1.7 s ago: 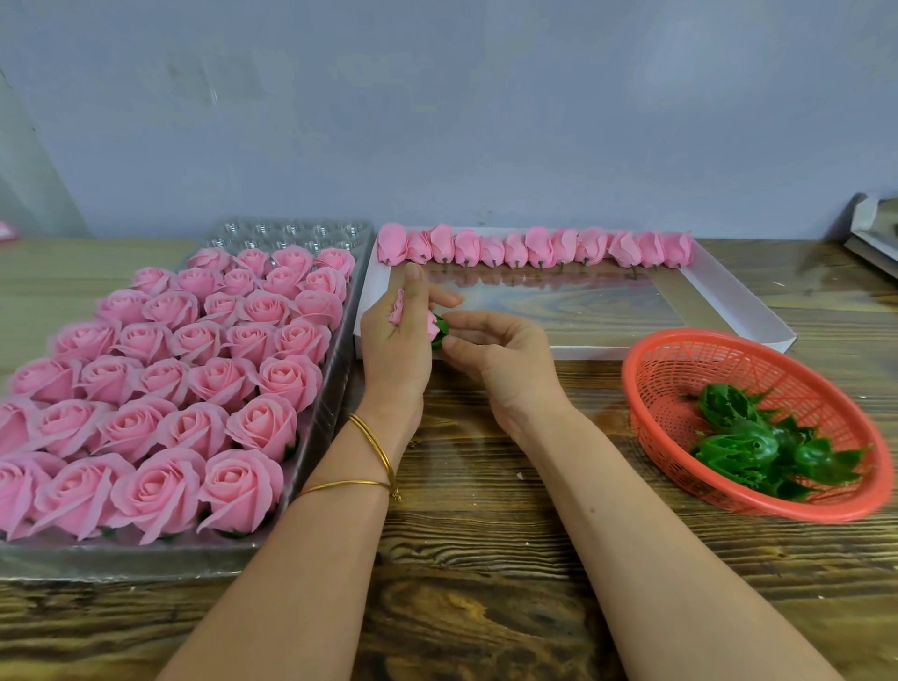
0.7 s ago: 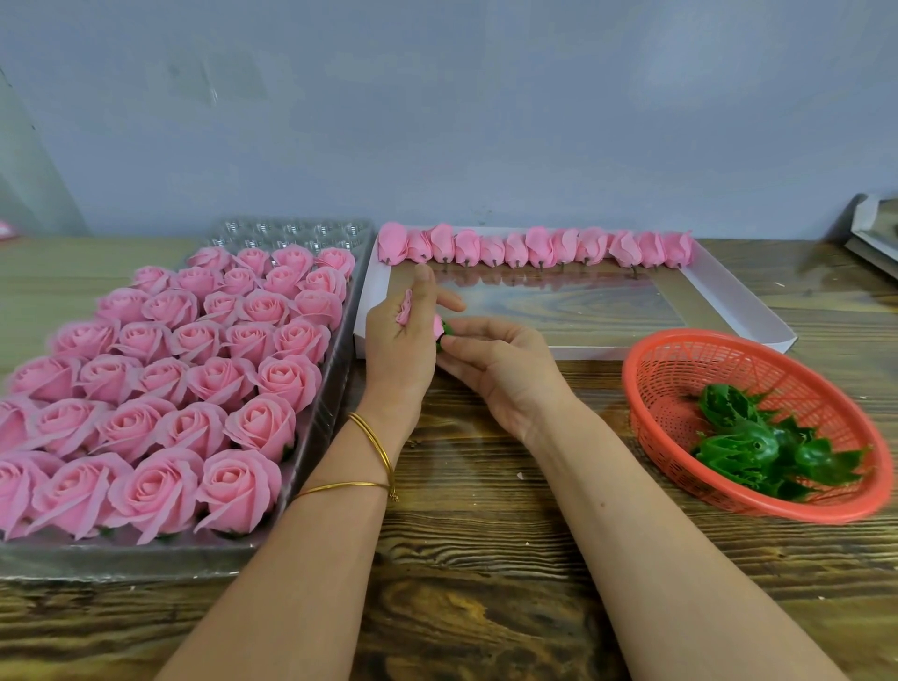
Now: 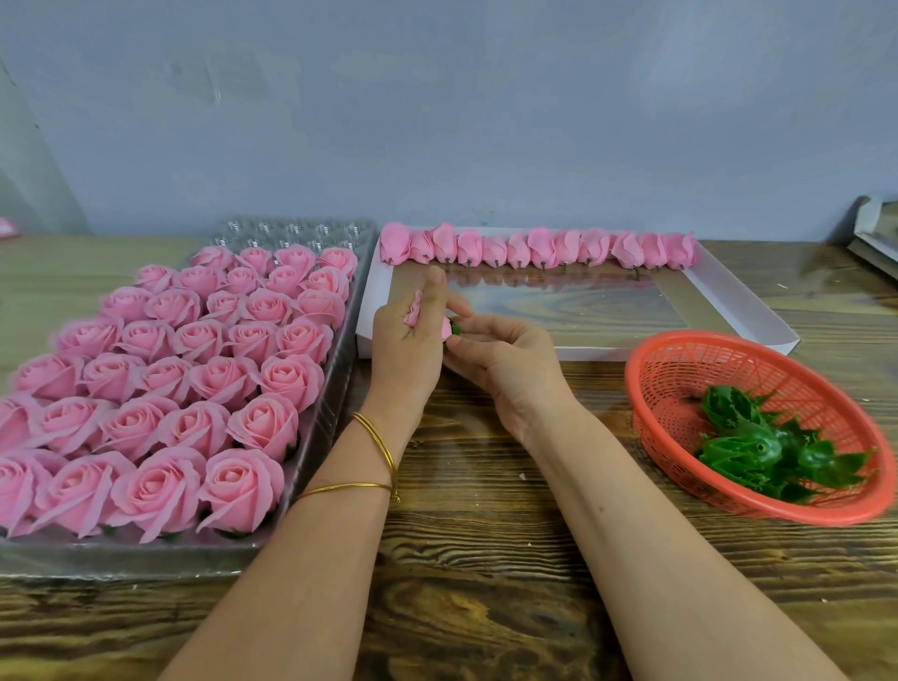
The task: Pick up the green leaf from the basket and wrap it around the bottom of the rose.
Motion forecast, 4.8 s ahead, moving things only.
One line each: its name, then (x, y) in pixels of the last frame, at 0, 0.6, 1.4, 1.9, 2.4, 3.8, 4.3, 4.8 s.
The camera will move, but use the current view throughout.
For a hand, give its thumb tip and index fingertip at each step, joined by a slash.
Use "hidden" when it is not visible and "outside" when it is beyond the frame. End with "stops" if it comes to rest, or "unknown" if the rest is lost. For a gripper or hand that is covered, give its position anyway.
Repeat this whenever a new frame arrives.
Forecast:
green leaf calyx: (453, 330) (448, 339) (449, 348) (448, 345) (447, 341) (449, 335) stops
right hand: (444, 347)/(449, 329) (449, 347)/(440, 334) (450, 338)/(438, 337) (449, 342)/(443, 339) (452, 352)/(440, 337) (449, 338)/(427, 326) (448, 341)/(429, 319) (451, 333)/(437, 323)

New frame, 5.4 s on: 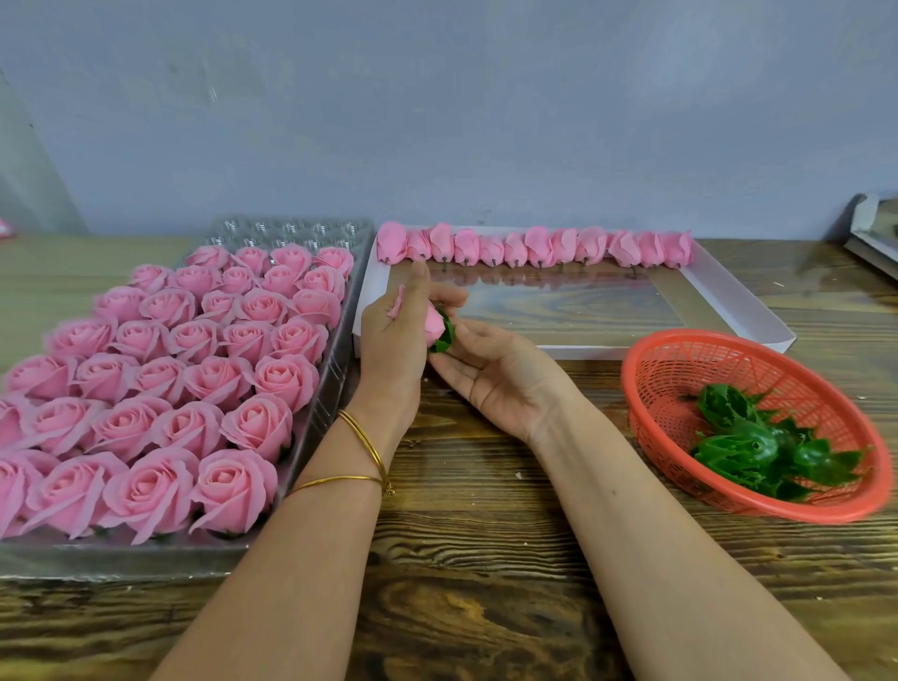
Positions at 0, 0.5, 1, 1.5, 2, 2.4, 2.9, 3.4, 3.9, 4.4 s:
left hand: (421, 261)/(466, 293) (426, 264)/(471, 301) (419, 260)/(456, 305) (422, 263)/(461, 299) (421, 263)/(462, 299) (425, 263)/(470, 298) (437, 264)/(480, 296) (429, 262)/(475, 294) (432, 265)/(479, 286) (437, 268)/(471, 311)
right hand: (447, 332)/(433, 321) (444, 341)/(435, 319) (444, 337)/(435, 333) (426, 349)/(444, 325) (441, 343)/(441, 338) (449, 341)/(435, 334) (444, 343)/(431, 323) (447, 336)/(433, 326) (442, 347)/(426, 329) (442, 351)/(438, 329)

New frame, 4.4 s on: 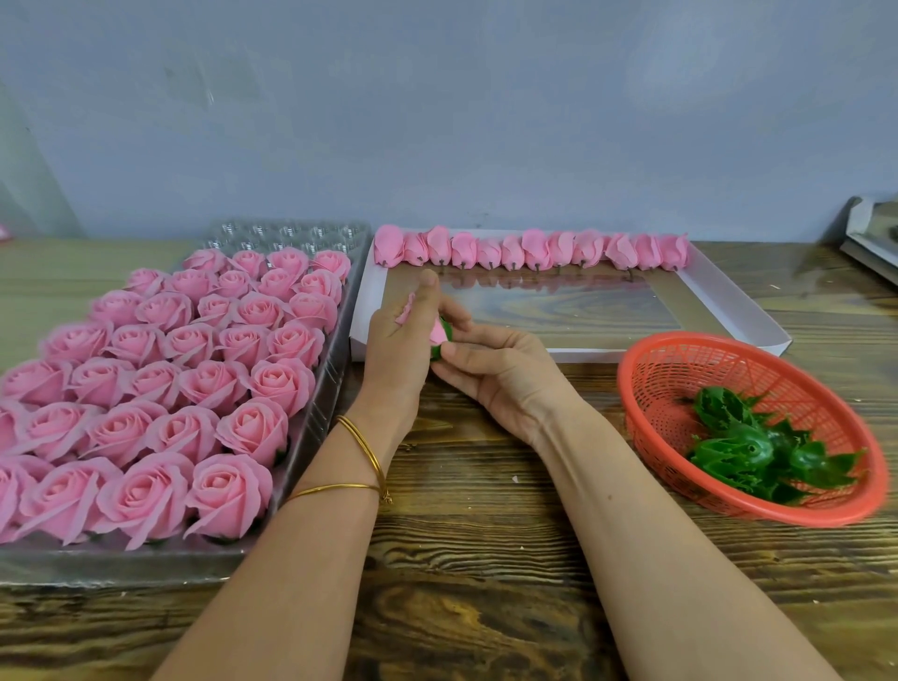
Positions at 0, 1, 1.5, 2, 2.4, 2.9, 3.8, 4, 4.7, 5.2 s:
pink rose: (424, 322) (433, 329) (435, 328) (430, 316) (439, 307) (427, 316) (444, 330) (453, 336) (452, 332) (445, 332)
left hand: (433, 272)/(467, 315) (439, 272)/(482, 304) (455, 273)/(490, 312) (474, 279)/(480, 293) (490, 311)/(482, 311) (486, 307)/(486, 315) (478, 320)/(467, 349) (475, 327)/(473, 357) (452, 318)/(467, 345) (457, 324)/(464, 352)
right hand: (438, 355)/(434, 333) (449, 343)/(422, 332) (443, 340)/(425, 323) (441, 337)/(434, 324) (456, 318)/(438, 301) (442, 340)/(424, 319) (468, 304)/(464, 303) (463, 291)/(444, 300) (418, 321)/(422, 305) (415, 333)/(419, 348)

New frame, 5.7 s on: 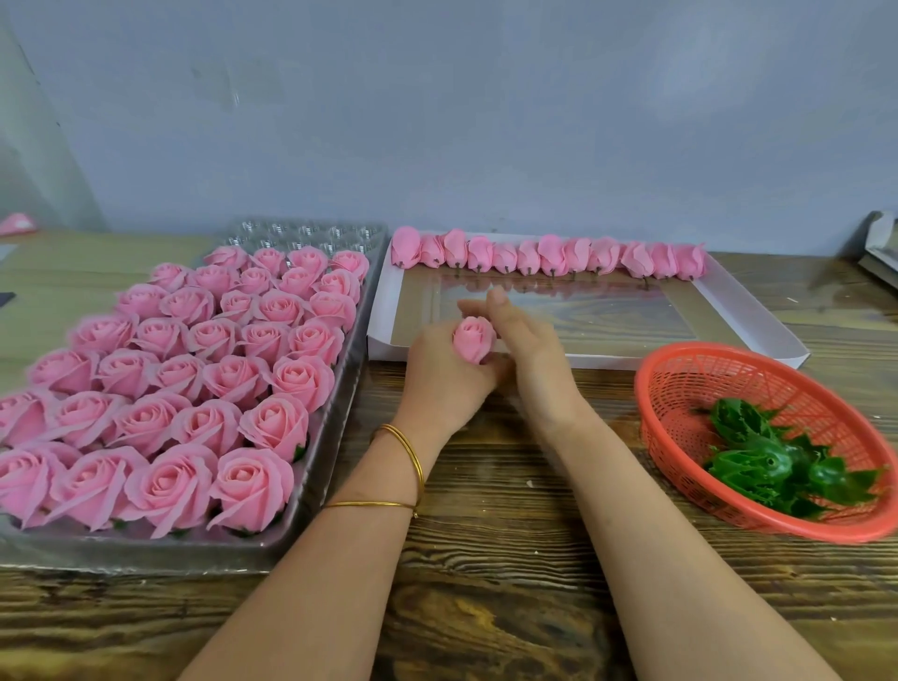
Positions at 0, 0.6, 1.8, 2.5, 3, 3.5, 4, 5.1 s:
pink rose: (473, 338) (484, 358) (488, 343) (494, 358) (491, 355) (487, 352) (489, 355) (494, 339)
left hand: (504, 354)/(503, 353) (513, 363)/(518, 366) (514, 369)/(517, 361) (519, 381)/(521, 345) (518, 398)/(525, 367) (522, 387)/(526, 360) (516, 381)/(512, 364) (498, 337)/(509, 350)
right hand: (485, 291)/(452, 318) (473, 303)/(446, 336) (453, 374)/(442, 324) (477, 295)/(437, 343) (480, 310)/(437, 328) (485, 310)/(451, 329) (508, 307)/(484, 316) (439, 331)/(437, 325)

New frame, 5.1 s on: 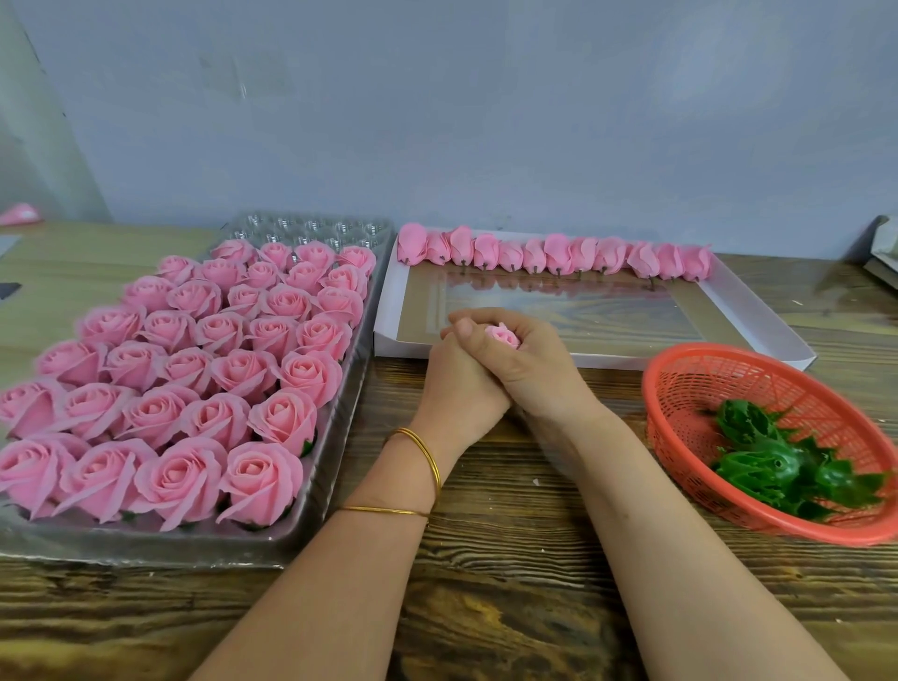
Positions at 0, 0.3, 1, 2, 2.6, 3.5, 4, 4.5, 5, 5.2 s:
pink rose: (502, 337) (500, 339) (488, 357) (476, 332) (487, 341) (486, 341) (486, 339) (508, 360) (507, 343) (506, 341)
left hand: (506, 335)/(517, 349) (500, 362)/(496, 335) (510, 353)/(515, 343) (487, 329)/(491, 343) (527, 349)/(521, 338) (524, 360)/(520, 350) (519, 359)/(521, 349) (540, 374)/(537, 361) (513, 348)/(522, 352) (516, 342)/(532, 349)
right hand: (448, 328)/(446, 322) (441, 342)/(445, 322) (483, 339)/(478, 340) (447, 338)/(444, 305) (487, 314)/(474, 312) (476, 352)/(467, 317) (475, 357)/(483, 313) (494, 291)/(475, 331) (464, 324)/(447, 337) (461, 325)/(449, 331)

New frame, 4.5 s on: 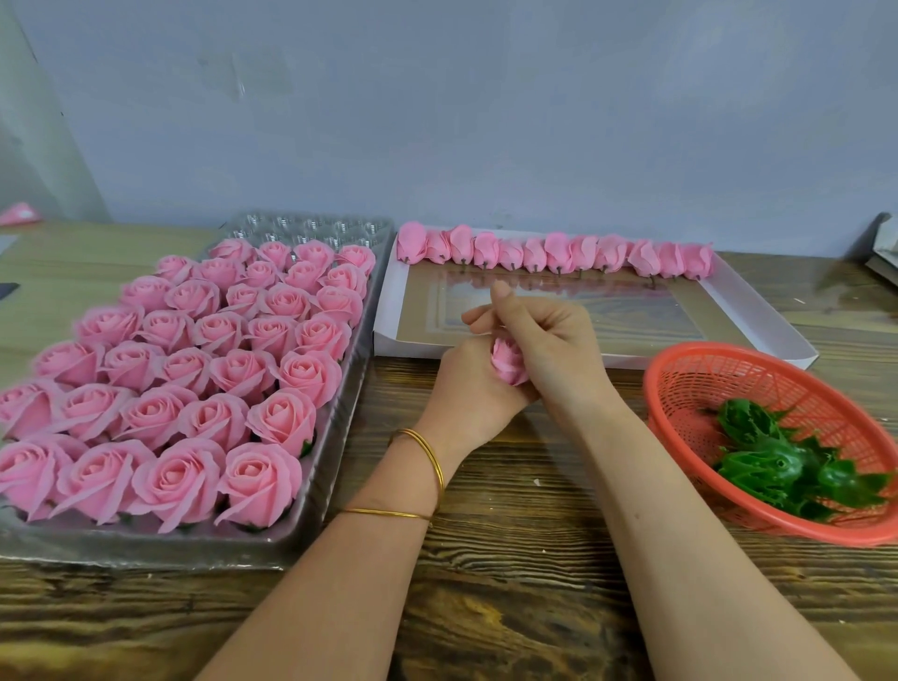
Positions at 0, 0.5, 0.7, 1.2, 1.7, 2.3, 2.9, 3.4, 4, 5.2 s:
pink rose: (508, 359) (507, 343) (506, 341) (507, 341) (525, 365) (516, 367) (516, 358) (514, 355) (506, 352) (493, 341)
left hand: (540, 373)/(537, 361) (513, 347)/(522, 351) (516, 342)/(532, 348) (519, 347)/(523, 346) (549, 410)/(543, 399) (543, 411)/(554, 382) (542, 412)/(549, 378) (551, 398)/(557, 357) (536, 382)/(537, 361) (514, 334)/(523, 356)
right hand: (494, 290)/(475, 331) (464, 323)/(447, 336) (461, 325)/(448, 331) (460, 348)/(451, 333) (511, 294)/(489, 316) (477, 335)/(474, 340) (468, 354)/(459, 337) (468, 354)/(457, 333) (495, 305)/(469, 314) (444, 337)/(447, 307)

